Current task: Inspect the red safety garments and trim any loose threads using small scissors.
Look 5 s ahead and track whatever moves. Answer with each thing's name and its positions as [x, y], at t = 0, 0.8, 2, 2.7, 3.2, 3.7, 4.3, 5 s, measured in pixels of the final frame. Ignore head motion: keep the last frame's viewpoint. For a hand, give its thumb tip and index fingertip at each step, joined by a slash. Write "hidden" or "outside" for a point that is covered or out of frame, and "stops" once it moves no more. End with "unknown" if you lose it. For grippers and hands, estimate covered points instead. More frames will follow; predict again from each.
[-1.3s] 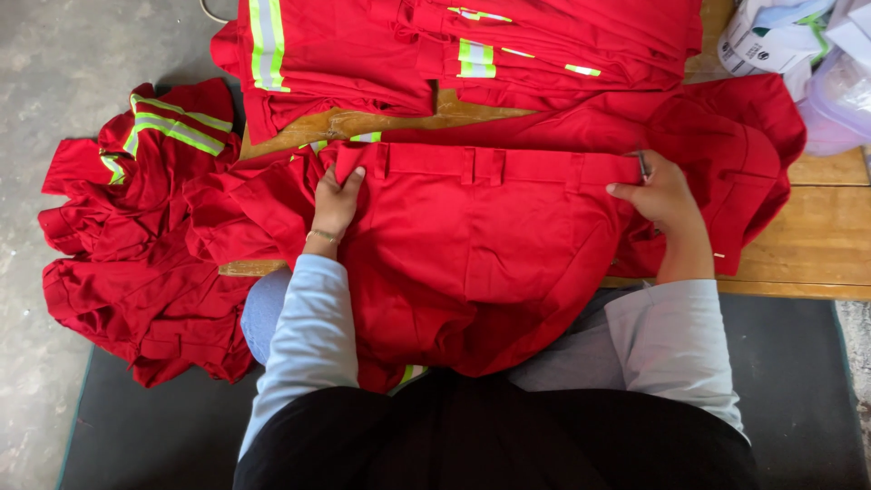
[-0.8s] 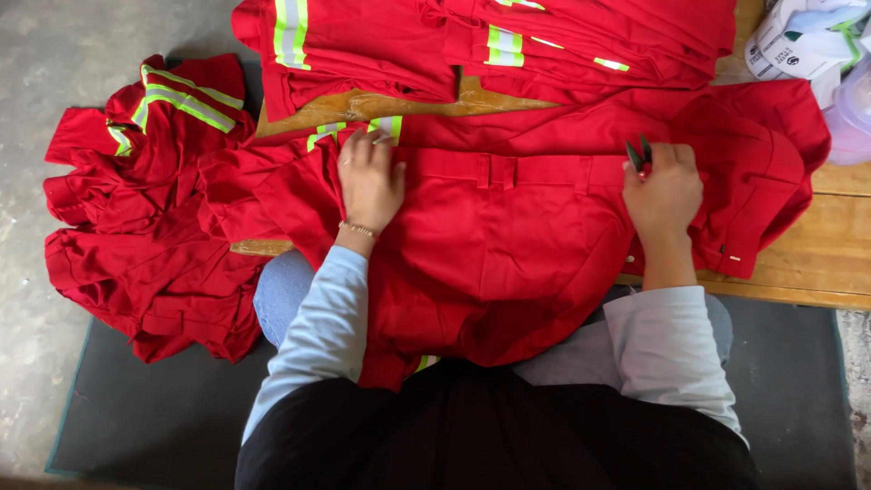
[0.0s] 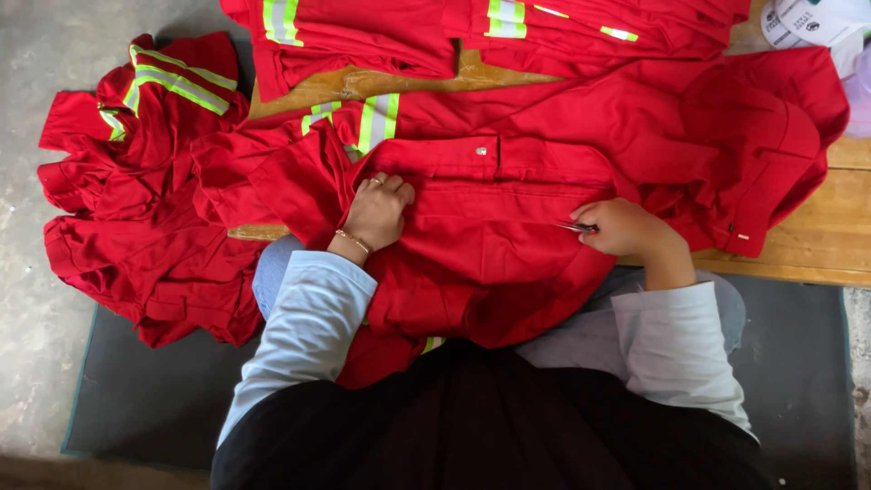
small black thread snips: [581, 227] [571, 201] [552, 204] [555, 205] [527, 200] [530, 196] [563, 174] [582, 155]
left hand: [396, 212]/[405, 204] [502, 216]/[493, 216] [510, 197]/[511, 182] [511, 186]/[508, 189] [508, 183]/[508, 186] [494, 187]/[493, 187] [294, 143]/[295, 145] [410, 153]/[396, 122]
right hand: [575, 233]/[580, 236] [548, 222]/[562, 177] [546, 215]/[551, 188] [545, 215]/[548, 191] [526, 208]/[534, 201] [528, 199]/[533, 194] [545, 185]/[558, 162] [572, 166]/[583, 137]

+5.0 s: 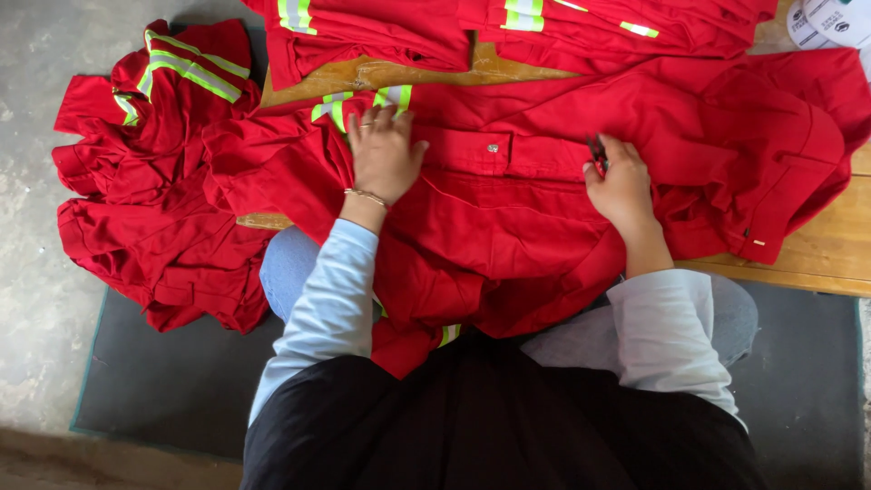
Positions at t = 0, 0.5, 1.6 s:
small black thread snips: [597, 155] [583, 212] [561, 174]
left hand: [424, 147]/[411, 116] [516, 188]/[531, 177] [514, 175]/[508, 166]
right hand: [587, 166]/[599, 137] [580, 225]/[573, 204] [549, 185]/[559, 158]

